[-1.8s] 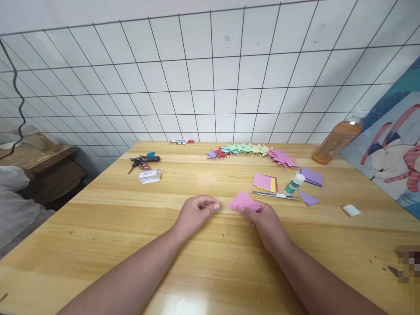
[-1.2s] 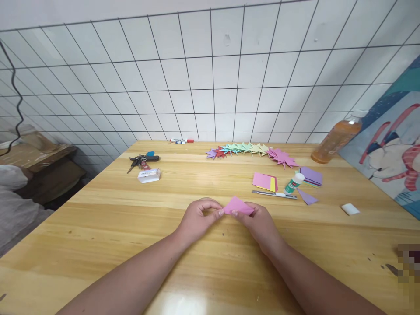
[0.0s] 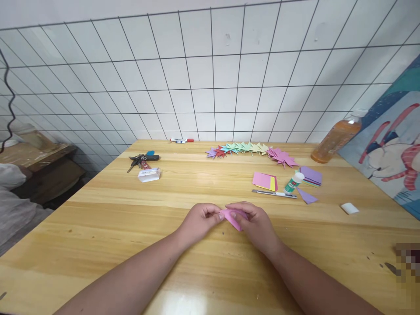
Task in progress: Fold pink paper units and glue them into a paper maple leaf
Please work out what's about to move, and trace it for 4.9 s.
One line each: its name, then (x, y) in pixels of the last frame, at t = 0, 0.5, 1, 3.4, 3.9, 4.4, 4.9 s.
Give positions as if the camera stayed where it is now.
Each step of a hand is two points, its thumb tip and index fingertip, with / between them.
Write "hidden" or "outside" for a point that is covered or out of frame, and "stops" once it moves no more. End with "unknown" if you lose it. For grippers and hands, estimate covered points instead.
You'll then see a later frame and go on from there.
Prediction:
folded pink paper: (230, 218) (230, 220) (231, 221) (232, 234) (230, 238) (233, 234) (232, 235)
left hand: (228, 215)/(229, 219) (222, 210)/(230, 222) (223, 211)/(225, 224) (234, 235)/(227, 242) (234, 239)/(223, 245) (234, 230)/(232, 239) (234, 231)/(228, 238)
right hand: (233, 214)/(226, 211) (233, 217)/(224, 217) (231, 218)/(224, 217) (228, 218)/(229, 223) (231, 215)/(225, 216) (230, 215)/(232, 221) (231, 215)/(228, 218)

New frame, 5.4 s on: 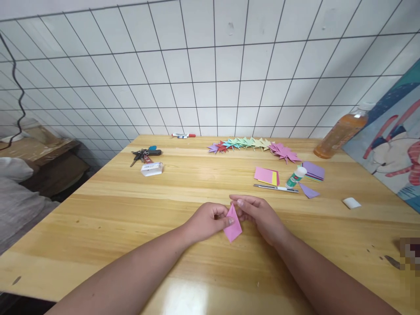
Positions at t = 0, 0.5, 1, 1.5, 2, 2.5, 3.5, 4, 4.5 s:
folded pink paper: (233, 226) (233, 226) (232, 223) (234, 224) (235, 223) (228, 205) (227, 199) (229, 199) (229, 202)
left hand: (234, 220)/(227, 227) (236, 216)/(230, 225) (234, 214)/(231, 225) (235, 221)/(230, 230) (233, 217)/(229, 230) (231, 209)/(229, 212) (229, 206)/(230, 213) (231, 210)/(229, 216) (230, 210)/(229, 220)
right hand: (237, 201)/(229, 199) (231, 208)/(232, 213) (232, 206)/(229, 207) (233, 206)/(235, 213) (235, 204)/(240, 212) (229, 208)/(232, 210) (232, 207)/(232, 207) (230, 208)/(229, 197) (231, 207)/(233, 210)

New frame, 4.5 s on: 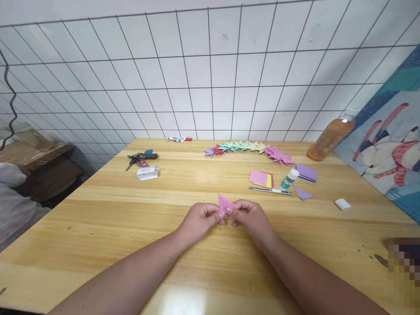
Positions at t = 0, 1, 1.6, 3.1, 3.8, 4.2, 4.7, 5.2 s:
folded pink paper: (225, 205) (226, 210) (222, 203) (226, 212) (220, 217) (227, 211) (228, 210) (228, 206)
left hand: (226, 213)/(225, 224) (227, 219)/(223, 229) (218, 208)/(218, 216) (222, 211)/(225, 205) (216, 217)/(226, 217) (222, 220)/(232, 214) (222, 211)/(227, 213) (225, 210)/(225, 210)
right hand: (226, 210)/(229, 213) (223, 214)/(227, 216) (229, 215)/(230, 189) (230, 211)/(232, 210) (230, 218)/(227, 223) (230, 215)/(229, 205) (237, 208)/(232, 194) (231, 212)/(234, 185)

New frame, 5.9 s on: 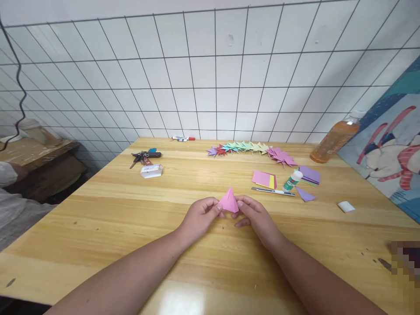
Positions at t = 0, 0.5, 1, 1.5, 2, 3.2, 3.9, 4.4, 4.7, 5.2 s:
folded pink paper: (229, 202) (228, 207) (229, 210) (231, 214) (224, 203) (229, 204) (228, 202) (227, 204) (228, 205) (227, 211)
left hand: (223, 205)/(224, 214) (226, 210)/(226, 216) (230, 216)/(231, 220) (231, 217)/(229, 225) (225, 208)/(225, 215) (232, 212)/(232, 220) (228, 209)/(228, 216) (227, 211)/(226, 218) (227, 211)/(225, 217) (228, 212)/(227, 214)
right hand: (238, 202)/(231, 201) (227, 213)/(230, 217) (230, 208)/(235, 214) (238, 202)/(239, 211) (232, 219)/(223, 218) (231, 208)/(236, 212) (229, 207)/(230, 214) (228, 207)/(231, 212) (230, 208)/(232, 212) (230, 214)/(233, 219)

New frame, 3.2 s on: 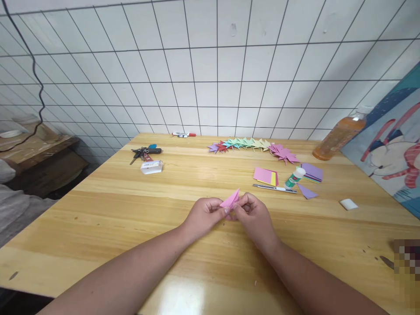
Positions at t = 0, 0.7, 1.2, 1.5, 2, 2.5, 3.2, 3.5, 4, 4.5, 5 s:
folded pink paper: (230, 201) (230, 199) (228, 201) (230, 202) (228, 208) (228, 207) (232, 213) (229, 216) stops
left hand: (233, 209)/(233, 217) (229, 206)/(229, 213) (228, 208)/(227, 214) (228, 208)/(226, 214) (229, 208)/(228, 211) (228, 208)/(227, 212) (229, 211)/(230, 215) (228, 209)/(227, 216) (228, 205)/(228, 215) (225, 206)/(227, 213) (225, 206)/(224, 214)
right hand: (232, 205)/(237, 209) (230, 204)/(231, 210) (230, 204)/(232, 209) (231, 205)/(233, 209) (231, 211)/(234, 216) (230, 210)/(231, 214) (231, 205)/(233, 210) (232, 210)/(229, 209) (235, 212)/(229, 213) (229, 208)/(229, 214) (230, 208)/(234, 217)

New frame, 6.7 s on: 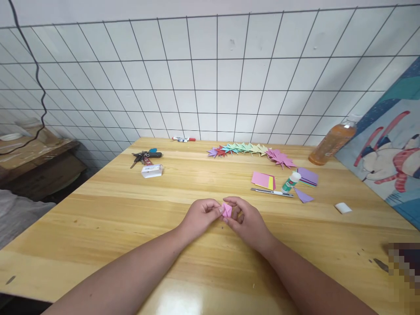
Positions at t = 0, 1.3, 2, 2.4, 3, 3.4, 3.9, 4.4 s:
left hand: (226, 208)/(225, 216) (225, 209)/(225, 215) (226, 212)/(226, 219) (224, 209)/(225, 209) (226, 207)/(227, 202) (225, 209)/(227, 203) (228, 211)/(228, 206) (226, 210)/(226, 202)
right hand: (226, 219)/(225, 200) (226, 215)/(224, 200) (231, 213)/(227, 198) (231, 212)/(225, 205) (240, 213)/(227, 208) (233, 211)/(226, 211) (232, 213)/(227, 207) (229, 213)/(227, 210)

